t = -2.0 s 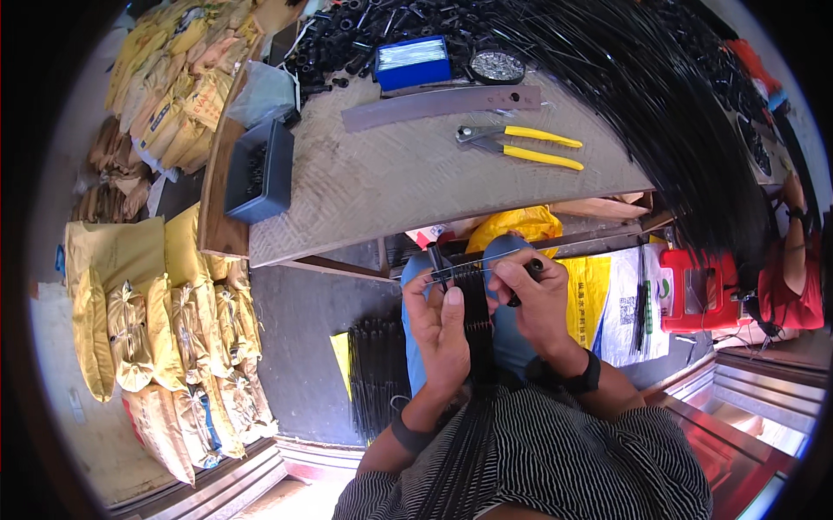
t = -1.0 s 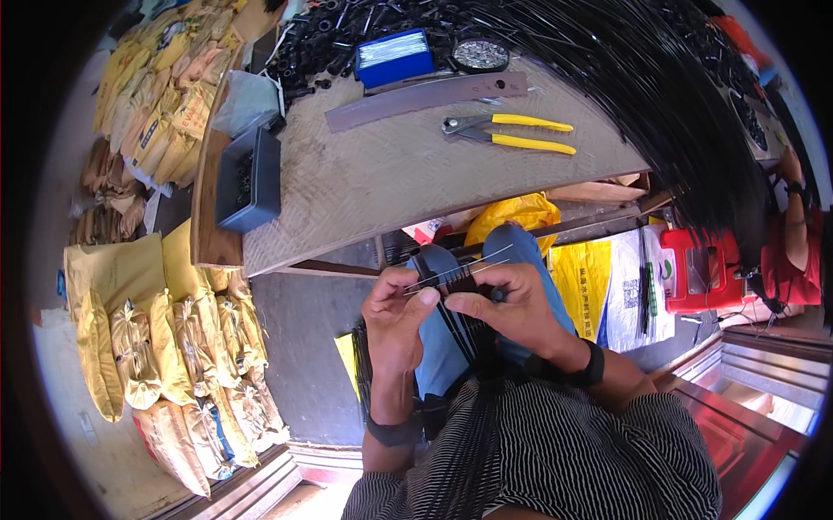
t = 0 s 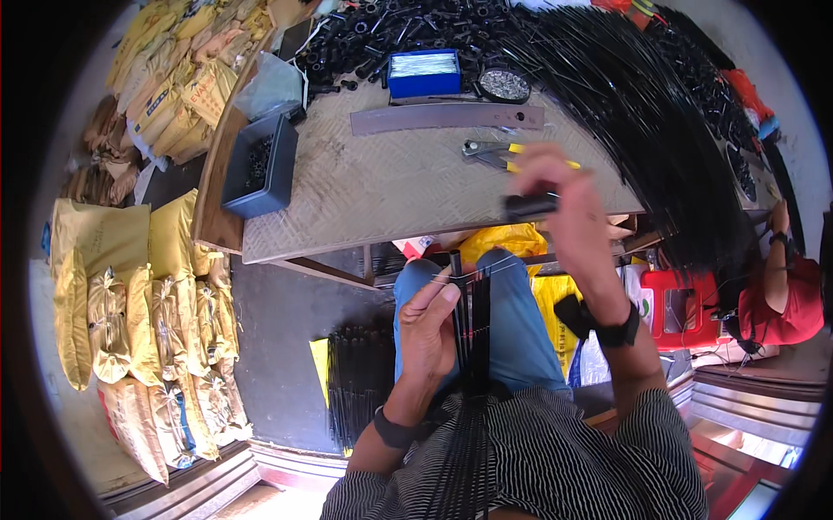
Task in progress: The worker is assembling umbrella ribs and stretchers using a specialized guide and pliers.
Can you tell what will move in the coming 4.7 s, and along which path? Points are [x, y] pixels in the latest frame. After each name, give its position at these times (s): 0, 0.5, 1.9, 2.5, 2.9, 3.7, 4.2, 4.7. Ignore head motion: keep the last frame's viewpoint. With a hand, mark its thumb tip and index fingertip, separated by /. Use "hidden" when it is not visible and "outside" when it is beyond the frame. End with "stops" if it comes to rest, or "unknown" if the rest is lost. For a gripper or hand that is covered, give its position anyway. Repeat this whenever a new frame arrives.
black umbrella rib bundle: [474, 331] [468, 335] [468, 341] [454, 344] [450, 355] [449, 353] [420, 311] [555, 224]
black plastic runner sleeve: [530, 205] [446, 227] [436, 232] [416, 245] [389, 256] [379, 265] [421, 250] [609, 163]
left hand: [453, 291]/[457, 264] [448, 289]/[451, 280] [444, 289]/[441, 266] [427, 296]/[428, 272] [400, 307]/[416, 278] [389, 313]/[403, 277] [422, 351]/[382, 275] [449, 381]/[449, 354]
right hand: [557, 179]/[522, 191] [438, 254]/[430, 224] [405, 239]/[448, 216] [435, 270]/[466, 214] [433, 313]/[441, 306] [426, 318]/[419, 321] [434, 303]/[440, 293] [559, 222]/[565, 213]

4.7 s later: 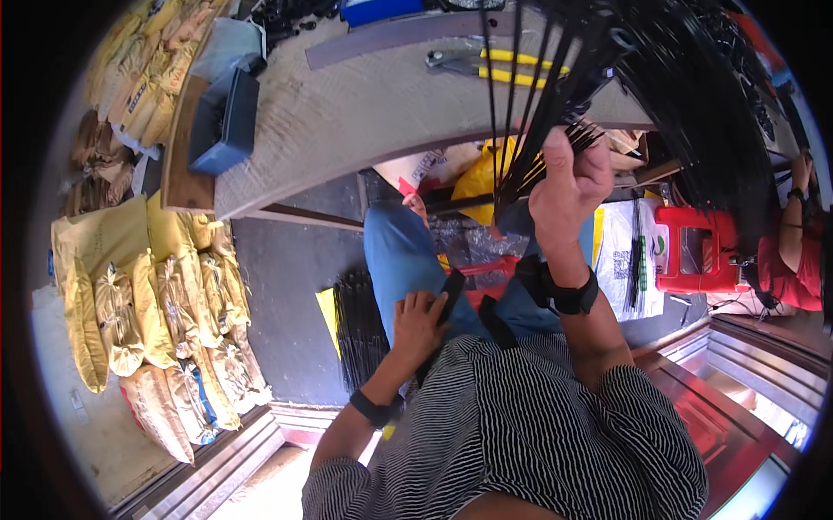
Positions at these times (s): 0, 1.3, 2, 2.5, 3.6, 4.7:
black umbrella rib bundle: [540, 136] [307, 310] [317, 312] [285, 297] [315, 334] [327, 326]
black plastic runner sleeve: [599, 62] [274, 264] [275, 275] [206, 300] [287, 317] [290, 307]
left hand: [448, 324]/[446, 295] [308, 295]/[300, 272] [314, 291]/[304, 272] [236, 310]/[238, 290] [330, 330]/[310, 305] [318, 328]/[329, 293]
right hand: [544, 134]/[551, 124] [340, 293]/[347, 273] [332, 297]/[342, 277] [507, 328]/[493, 327] [353, 328]/[352, 310] [357, 325]/[360, 305]

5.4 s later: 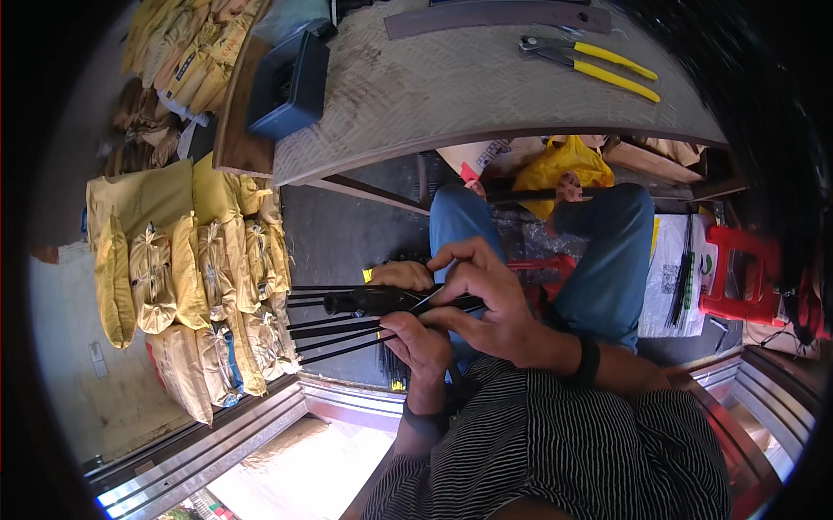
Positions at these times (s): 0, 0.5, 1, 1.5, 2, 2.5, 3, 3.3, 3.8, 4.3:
yellow-handled pliers: [587, 61] [587, 61] [587, 61] [587, 61] [583, 182] [609, 237] [584, 244] [590, 256] [610, 324] [611, 342]
black umbrella rib bundle: [388, 316] [409, 330] [418, 323] [439, 273] [461, 288] [481, 285] [478, 267] [483, 277] [486, 331] [492, 348]
black plastic runner sleeve: [353, 303] [377, 324] [398, 316] [415, 259] [465, 280] [488, 282] [486, 259] [489, 267] [504, 318] [514, 343]
left hand: [390, 331]/[414, 283] [412, 348]/[431, 301] [432, 339]/[448, 294] [468, 257]/[456, 243] [498, 270]/[482, 268] [509, 276]/[495, 269] [499, 270]/[488, 253] [517, 284]/[504, 245] [542, 356]/[556, 290] [536, 370]/[563, 301]
right hand: [426, 316]/[446, 291] [445, 325]/[444, 276] [453, 317]/[449, 267] [582, 117]/[585, 91] [599, 207]/[593, 188] [615, 203]/[600, 181] [595, 209]/[598, 194] [617, 281]/[616, 239] [628, 348]/[612, 289] [644, 348]/[605, 309]

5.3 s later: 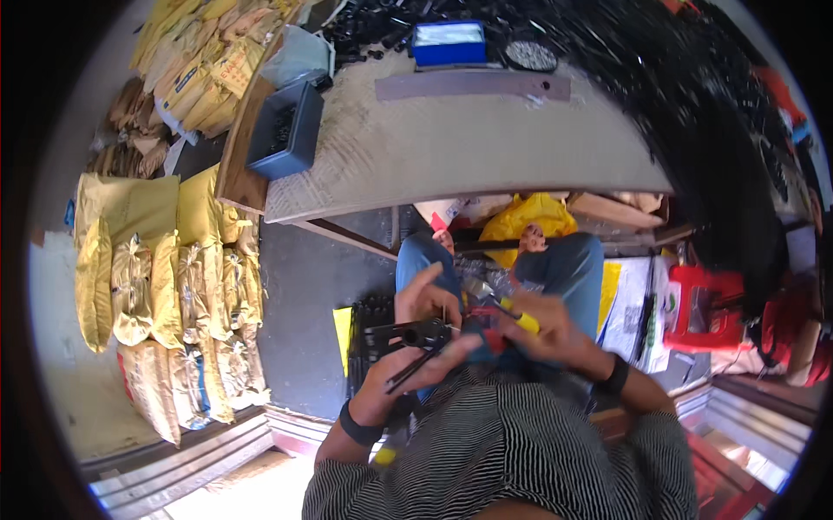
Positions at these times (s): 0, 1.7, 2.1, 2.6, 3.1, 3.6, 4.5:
yellow-handled pliers: [508, 309] [491, 323] [485, 298] [491, 328] [467, 300] [464, 305] [528, 51]
black umbrella rib bundle: [416, 346] [387, 340] [381, 324] [394, 295] [371, 311] [366, 324] [407, 321]
black plastic runner sleeve: [423, 335] [392, 332] [379, 310] [414, 272] [363, 283] [352, 299] [410, 303]
left hand: [481, 352]/[443, 271] [443, 354]/[439, 304] [435, 327]/[426, 284] [387, 310]/[454, 281] [356, 311]/[410, 286] [363, 326]/[404, 299] [421, 310]/[422, 277]
right hand: [505, 339]/[503, 318] [530, 348]/[501, 317] [524, 308]/[504, 287] [531, 340]/[530, 365] [485, 328]/[476, 302] [484, 330]/[458, 291] [537, 71]/[543, 64]

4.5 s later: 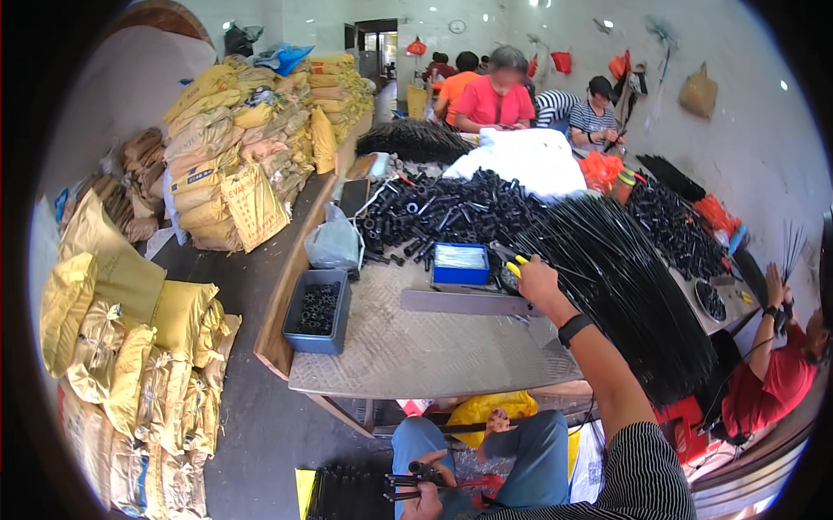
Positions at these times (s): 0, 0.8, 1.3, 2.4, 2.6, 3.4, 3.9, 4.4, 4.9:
yellow-handled pliers: [515, 264] [534, 277] [556, 436] [516, 439] [495, 443] [422, 449] [423, 467] [464, 489] [478, 490]
black umbrella rib bundle: [419, 484] [411, 483] [450, 490] [454, 470] [444, 470] [407, 481] [400, 489] [382, 501] [398, 511]
black plastic runner sleeve: [422, 469] [416, 471] [472, 474] [462, 454] [453, 455] [412, 468] [407, 478] [391, 494] [410, 494]
left hand: [433, 475]/[432, 450] [417, 478]/[430, 457] [477, 489]/[487, 470] [454, 470]/[463, 456] [445, 471]/[455, 454] [414, 477]/[416, 463] [412, 490]/[418, 474] [383, 503]/[411, 483] [417, 508]/[435, 489]
right hand: [520, 280]/[525, 274] [522, 307]/[526, 302] [501, 472]/[502, 463] [474, 469]/[473, 461] [464, 471]/[463, 463] [424, 478]/[421, 470] [421, 485]/[422, 477] [488, 481]/[468, 466] [504, 477]/[495, 464]

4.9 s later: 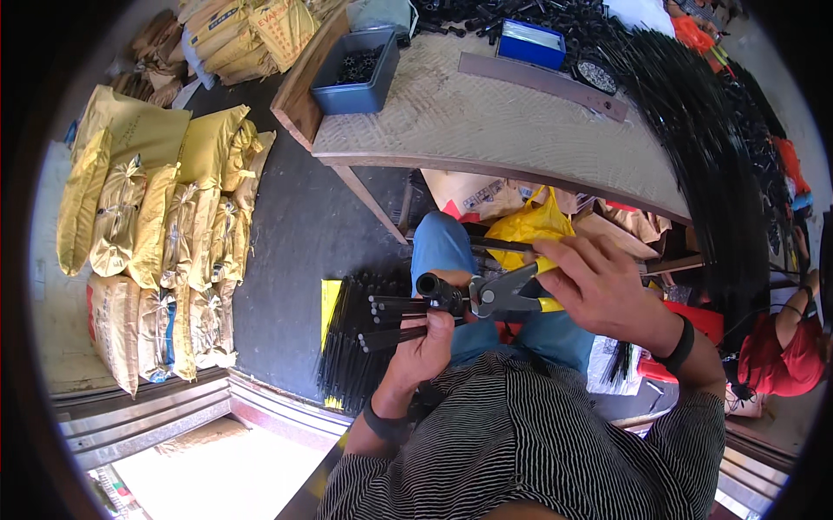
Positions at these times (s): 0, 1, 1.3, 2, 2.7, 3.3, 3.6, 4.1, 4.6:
yellow-handled pliers: [534, 286] [553, 260] [577, 255] [571, 124] [593, 131] stops
black umbrella rib bundle: [416, 312] [427, 274] [440, 280] [385, 273] [532, 266] [519, 291] [558, 275] [567, 265] [569, 245]
black plastic runner sleeve: [436, 289] [431, 251] [442, 260] [289, 272] hidden hidden hidden hidden hidden
left hand: [442, 308]/[468, 287] [446, 271]/[479, 249] [454, 278]/[487, 270] [288, 293]/[332, 229] [530, 292]/[527, 251] [530, 295]/[526, 258] [550, 266]/[557, 240] [556, 253]/[563, 246] [557, 214]/[559, 199]
right hand: [554, 290]/[547, 268] [575, 280]/[555, 261] [592, 290]/[582, 268] [561, 179]/[566, 160] [554, 285]/[556, 276] [490, 319]/[482, 298] [567, 283]/[556, 228] [592, 246]/[569, 222] [562, 210]/[573, 206]

